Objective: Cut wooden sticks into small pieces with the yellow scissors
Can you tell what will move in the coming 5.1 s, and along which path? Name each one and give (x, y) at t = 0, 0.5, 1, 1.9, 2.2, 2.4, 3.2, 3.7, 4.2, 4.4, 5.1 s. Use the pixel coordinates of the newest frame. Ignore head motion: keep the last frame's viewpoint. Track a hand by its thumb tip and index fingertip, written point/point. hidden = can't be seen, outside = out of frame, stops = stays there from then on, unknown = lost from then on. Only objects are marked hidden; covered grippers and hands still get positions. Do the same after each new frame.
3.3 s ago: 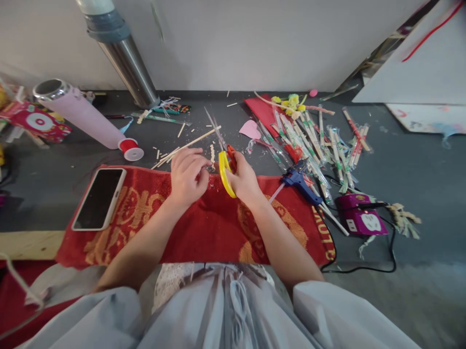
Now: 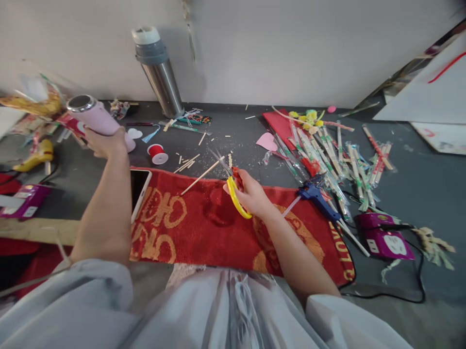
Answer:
yellow and red handled scissors: (229, 176) (228, 176) (227, 177) (232, 176) (233, 177) (232, 177) (238, 169) stops
long wooden stick: (202, 176) (202, 176) (201, 177) (203, 174) (203, 176) (203, 174) (197, 159) (192, 162) (190, 163) (191, 162) (206, 165)
pink thermos bottle: (100, 121) (72, 123) (67, 123) (85, 129) (85, 129) (85, 129) (85, 129) hidden hidden hidden hidden
left hand: (126, 118)/(116, 115) (156, 135)/(139, 129) (121, 108)/(114, 104) (214, 168)/(217, 169) (213, 170)/(217, 169) (214, 170)/(218, 171) (247, 213)/(233, 166) (251, 215)/(235, 165) (247, 217)/(231, 167) (248, 215)/(233, 166) (229, 183)/(233, 170)
right hand: (222, 186)/(230, 180) (222, 186)/(228, 179) (221, 186)/(227, 175) (224, 186)/(231, 173) (225, 186)/(231, 173) (225, 185)/(231, 173) (225, 174)/(229, 180) (221, 175)/(224, 179) (221, 175)/(224, 179) (221, 174)/(225, 180) (233, 177)/(237, 171)

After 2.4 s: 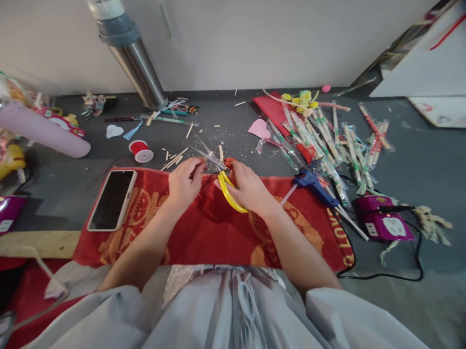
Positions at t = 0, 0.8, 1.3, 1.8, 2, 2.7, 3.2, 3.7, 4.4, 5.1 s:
yellow and red handled scissors: (223, 171) (227, 161) (223, 160) (222, 162) (224, 161) (226, 161) (229, 163) (229, 166) (231, 167) (237, 162)
long wooden stick: (191, 171) (182, 154) (176, 157) (173, 159) (174, 158) (193, 160) (200, 165) (199, 167) (199, 168) (189, 154)
left hand: (202, 165)/(206, 165) (239, 209)/(221, 159) (244, 210)/(224, 158) (240, 212)/(220, 160) (241, 211)/(222, 159) (218, 178)/(222, 163) (207, 166)/(207, 155) (206, 161)/(207, 166) (204, 164)/(208, 164) (225, 186)/(222, 167)
right hand: (215, 180)/(222, 167) (214, 169)/(219, 174) (209, 169)/(214, 174) (209, 170)/(214, 174) (209, 169)/(215, 174) (223, 170)/(228, 164) (226, 172)/(235, 161) (218, 175)/(229, 162) (219, 176)/(230, 163) (223, 165)/(233, 175)

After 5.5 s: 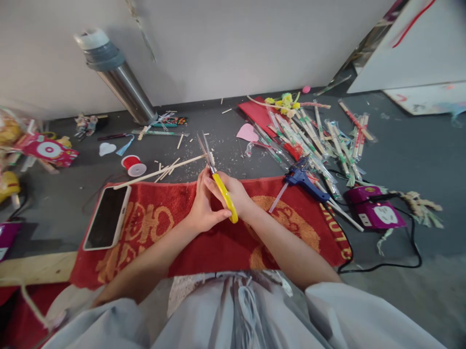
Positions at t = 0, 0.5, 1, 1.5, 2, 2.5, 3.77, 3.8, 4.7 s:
long wooden stick: (161, 172) (161, 172) (162, 169) (161, 168) (161, 167) (159, 168) (159, 166) (159, 166) (163, 162)
left hand: (228, 220)/(211, 170) (237, 223)/(215, 168) (236, 220)/(216, 167) (234, 218)/(212, 164) (233, 217)/(210, 164) (230, 212)/(209, 166) (231, 215)/(210, 169) (231, 216)/(210, 169) (218, 201)/(206, 164)
right hand: (201, 179)/(207, 187) (200, 180)/(207, 186) (201, 178)/(207, 184) (197, 189)/(207, 183) (202, 189)/(210, 189) (197, 189)/(204, 187) (199, 180)/(205, 182) (199, 180)/(205, 181) (201, 176)/(214, 178)

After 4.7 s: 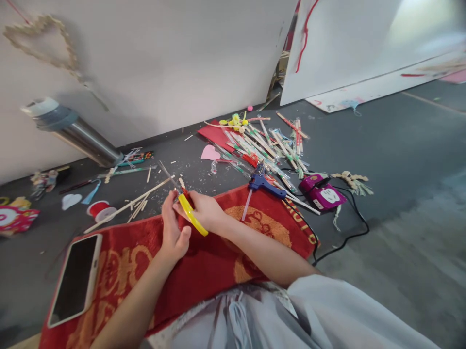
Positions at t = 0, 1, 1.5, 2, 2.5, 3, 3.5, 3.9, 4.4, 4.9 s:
yellow and red handled scissors: (181, 195) (181, 196) (180, 199) (181, 200) (181, 202) (180, 205) stops
long wooden stick: (130, 205) (143, 209) (145, 217) (146, 220) (150, 219) stops
left hand: (189, 227)/(173, 195) (159, 207)/(153, 189) (152, 206)/(156, 203) (156, 207)/(158, 202) (158, 206)/(160, 203) (161, 207)/(163, 206) (160, 208)/(162, 207) (160, 208)/(162, 207) (160, 208)/(163, 208) (158, 208)/(161, 216)
right hand: (171, 207)/(186, 205) (178, 206)/(188, 191) (174, 213)/(187, 195) (172, 214)/(188, 195) (172, 212)/(188, 197) (173, 217)/(191, 201) (173, 216)/(191, 202) (174, 215)/(192, 201) (173, 215)/(192, 201) (171, 220)/(188, 202)

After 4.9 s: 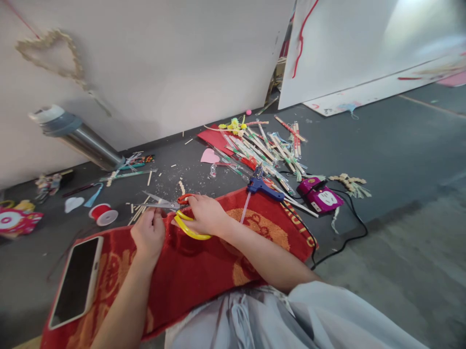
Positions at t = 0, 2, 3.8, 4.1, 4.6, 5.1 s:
long wooden stick: (151, 225) (129, 224) hidden (147, 219) stops
left hand: (157, 211)/(160, 219) (204, 244)/(181, 203) unknown
right hand: (170, 223)/(187, 204) (167, 217)/(181, 213) (174, 212)/(189, 200) (175, 211)/(192, 200) stops

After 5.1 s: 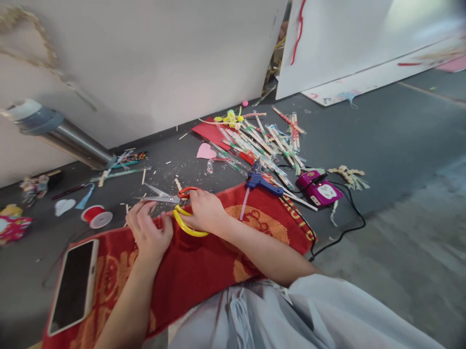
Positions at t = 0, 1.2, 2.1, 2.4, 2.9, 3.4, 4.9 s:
long wooden stick: (143, 223) (147, 224) (146, 224) (148, 224) (149, 223) (149, 224) (123, 223)
left hand: (165, 213)/(157, 201) (153, 212)/(157, 208) (155, 211)/(161, 217) (157, 211)/(161, 216) (157, 210)/(161, 213) (157, 213)/(162, 221) (193, 233)/(171, 201)
right hand: (172, 213)/(190, 200) (169, 218)/(186, 200) (168, 224)/(186, 199) (170, 220)/(188, 198) (171, 218)/(189, 199) (171, 220)/(188, 198) (165, 216)/(180, 212)

